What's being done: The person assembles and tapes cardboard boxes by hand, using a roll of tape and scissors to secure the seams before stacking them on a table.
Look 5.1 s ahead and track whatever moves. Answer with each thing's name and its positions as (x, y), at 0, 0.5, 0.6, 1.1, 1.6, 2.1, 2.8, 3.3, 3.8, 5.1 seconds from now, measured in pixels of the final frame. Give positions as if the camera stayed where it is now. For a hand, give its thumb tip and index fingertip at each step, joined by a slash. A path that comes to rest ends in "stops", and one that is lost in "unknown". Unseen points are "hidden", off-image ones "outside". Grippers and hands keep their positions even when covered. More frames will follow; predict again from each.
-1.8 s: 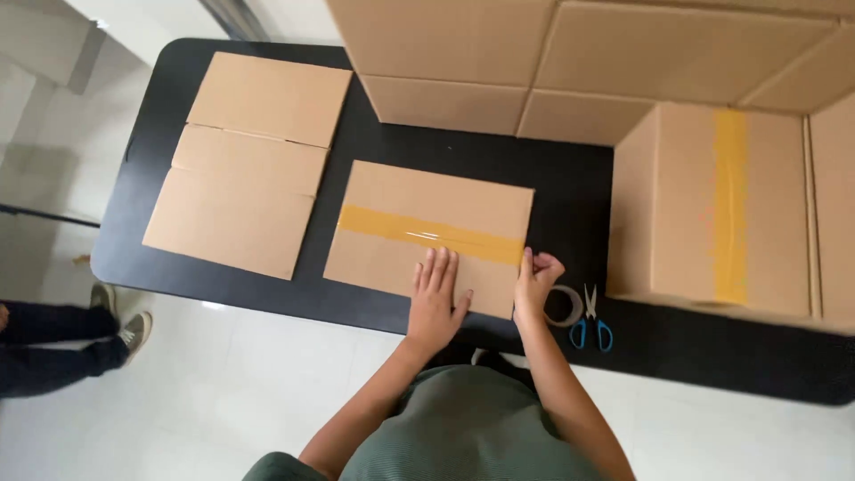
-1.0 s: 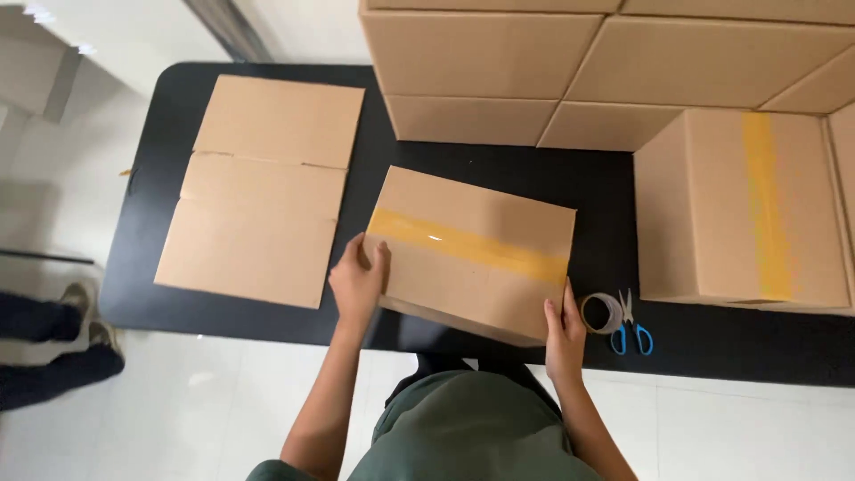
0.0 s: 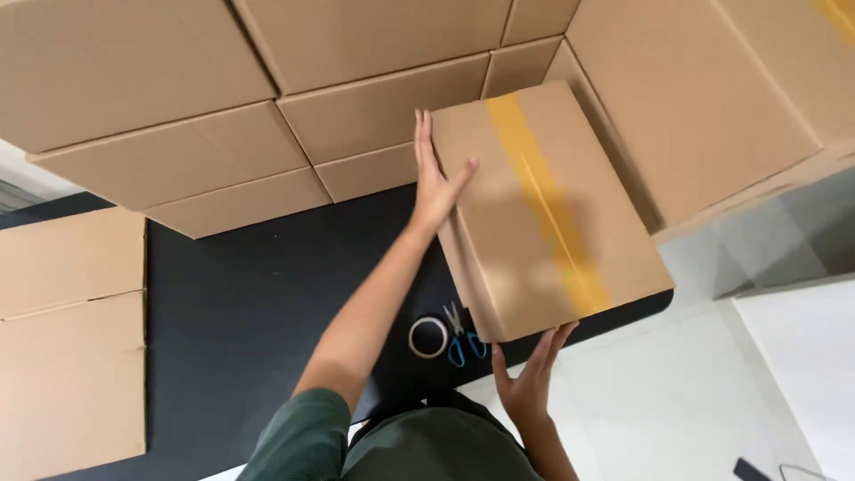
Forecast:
cardboard box sealed with yellow tape: (548, 214) (542, 166) (539, 162) (507, 174) stops
foldable brown cardboard box: (70, 341) (70, 341) (70, 341) (70, 341) (70, 341) (70, 341) (70, 341) (37, 332) (31, 330) (56, 415)
left hand: (473, 158)/(428, 113) (525, 270)/(471, 200) (527, 285)/(473, 208) (498, 323)/(476, 257) (391, 351)/(398, 335) (257, 399)/(253, 401) (145, 413)/(122, 463) (124, 405)/(127, 427) (128, 389)/(84, 457) outside
right hand: (494, 349)/(552, 328) (509, 302)/(559, 279) (506, 298)/(555, 274) (477, 321)/(510, 292) (385, 355)/(367, 325) (290, 379)/(282, 375) (223, 417)/(220, 416) (183, 412)/(185, 402) (126, 412)/(146, 402) outside

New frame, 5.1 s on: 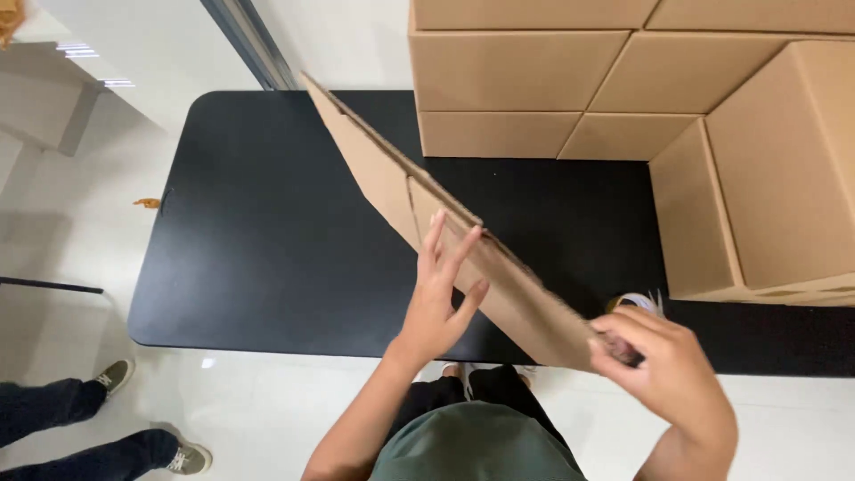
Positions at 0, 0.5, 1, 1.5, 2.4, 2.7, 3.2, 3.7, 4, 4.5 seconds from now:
foldable brown cardboard box: (461, 247) (532, 282) (516, 286) (548, 246) (533, 238) (520, 239) (514, 238) stops
left hand: (486, 279)/(479, 232) (536, 280)/(544, 245) (530, 318)/(506, 306) (524, 348)/(497, 346) (435, 312)/(412, 308) (435, 314)/(372, 256) (409, 310)/(441, 273) (411, 254)/(414, 235) (421, 258)/(416, 224) (570, 295)/(561, 243)
right hand: (591, 345)/(595, 336) (674, 378)/(672, 357) (649, 363)/(621, 339) (718, 251)/(709, 256) (689, 253)/(688, 225) (633, 250)/(643, 219) (593, 260)/(581, 236) (610, 238)/(585, 234) (614, 256)/(630, 224) (599, 215)/(641, 158)

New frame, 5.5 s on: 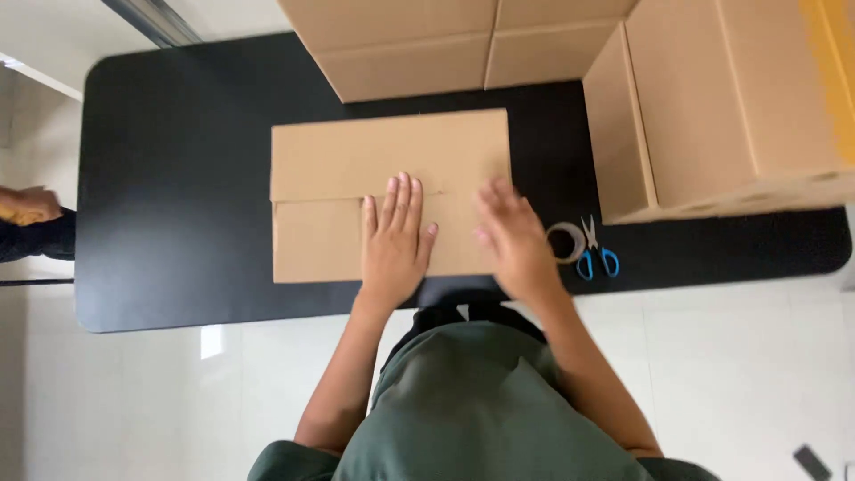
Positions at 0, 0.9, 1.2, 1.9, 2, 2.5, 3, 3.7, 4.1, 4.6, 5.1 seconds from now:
roll of yellow packing tape: (564, 242) (556, 199) (451, 185) (390, 183) (386, 180) (380, 181) (369, 181) (391, 188) (396, 189) (408, 193) (397, 194)
left hand: (435, 227)/(418, 182) (418, 219)/(415, 181) (415, 220)/(403, 179) (361, 196)/(350, 160) (363, 191)/(354, 156) (357, 180)/(350, 160) (318, 167)/(321, 162) (230, 189)/(232, 188) (243, 197)/(245, 198) (291, 202)/(294, 201) (300, 206)/(306, 206)
right hand: (478, 231)/(477, 193) (585, 220)/(581, 210) (486, 165)/(473, 167) (412, 158)/(405, 167) (403, 157)/(397, 164) (392, 157)/(389, 164) (383, 204)/(386, 169) (395, 200)/(398, 166) (399, 205)/(398, 169) (400, 215)/(403, 178) (401, 212)/(402, 174)

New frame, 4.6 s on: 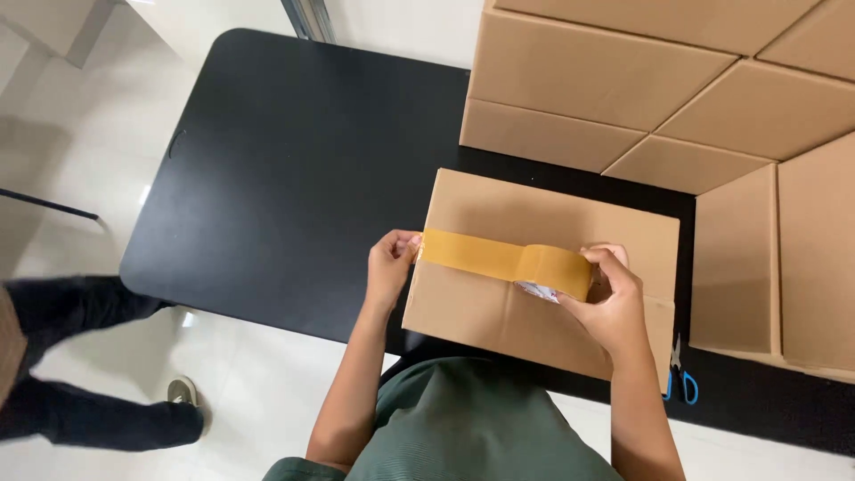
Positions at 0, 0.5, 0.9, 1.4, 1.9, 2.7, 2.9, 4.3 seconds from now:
roll of yellow packing tape: (554, 273) (554, 274) (555, 271) (553, 270) (551, 267) (723, 314) (710, 313) (683, 313)
left hand: (420, 238)/(421, 238) (420, 242)/(419, 242) (394, 251)/(408, 223) (404, 265)/(403, 238) (511, 317)/(456, 208) (525, 304)/(465, 205) (526, 304)/(465, 206) (722, 382)/(654, 297)
right hand: (555, 298)/(577, 264) (559, 295)/(578, 261) (560, 292)/(578, 260) (556, 292)/(575, 259) (559, 293)/(582, 254) (746, 325)/(752, 304) (733, 323)/(738, 301) (699, 312)/(701, 304)

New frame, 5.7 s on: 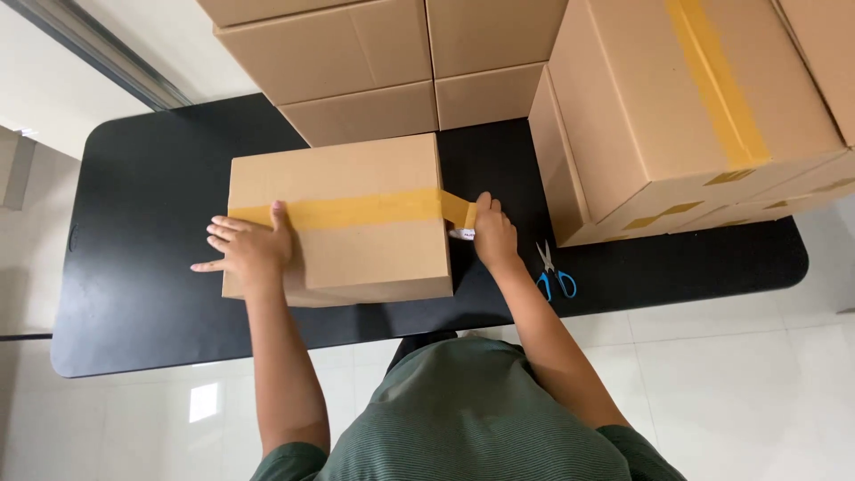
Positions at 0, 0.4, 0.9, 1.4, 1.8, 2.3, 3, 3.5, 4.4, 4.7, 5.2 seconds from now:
roll of yellow packing tape: (466, 220) (470, 223) (512, 211) (525, 205) (524, 203) (528, 198) (531, 198) (532, 197) (540, 248) (511, 257) (495, 256)
blue-handled scissors: (552, 273) (552, 273) (552, 273) (552, 269) (547, 266) (500, 275) (482, 234) (483, 238) (527, 263) (537, 269) (530, 254)
left hand: (277, 201)/(217, 220) (357, 187)/(315, 150) (501, 203)/(494, 206) (518, 192)/(521, 193) (520, 187)/(522, 189) (517, 183)/(525, 183) (521, 187)/(523, 187) (519, 187)/(523, 185) (540, 267)/(537, 260) (516, 274)/(514, 270) (499, 279)/(506, 266)
right hand: (482, 225)/(481, 206) (471, 227)/(472, 222) (527, 217)/(532, 200) (539, 290)/(556, 285) (538, 285)/(561, 281) (493, 295)/(495, 291) (481, 238)/(472, 254) (476, 247)/(475, 259) (532, 287)/(555, 284) (530, 286)/(552, 283) (530, 263)/(537, 259)

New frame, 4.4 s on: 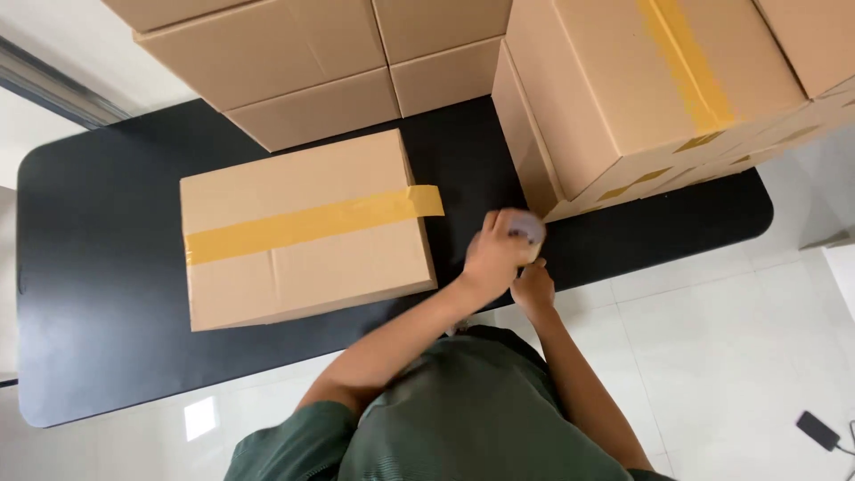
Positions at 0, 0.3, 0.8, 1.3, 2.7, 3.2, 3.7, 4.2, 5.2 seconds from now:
foldable brown cardboard box: (305, 228) (305, 228) (305, 228) (305, 228) (305, 228) (310, 228) (320, 229) (301, 183) (338, 240)
roll of yellow packing tape: (521, 235) (494, 244) (477, 243) hidden (475, 245) stops
left hand: (523, 256)/(520, 249) (500, 262)/(498, 258) (483, 268)/(489, 254) (486, 285)/(480, 266) (333, 244)/(291, 217) (335, 242)/(293, 213) (162, 259)/(172, 250) (81, 268)/(114, 256) (255, 312)/(238, 261)
right hand: (517, 272)/(539, 266) (515, 270)/(536, 265) (513, 250)/(519, 245) (443, 198)/(437, 204) (443, 218)/(446, 182) (414, 220)/(410, 187) (422, 197)/(410, 184) (456, 167)/(436, 155) (380, 271)/(377, 215)

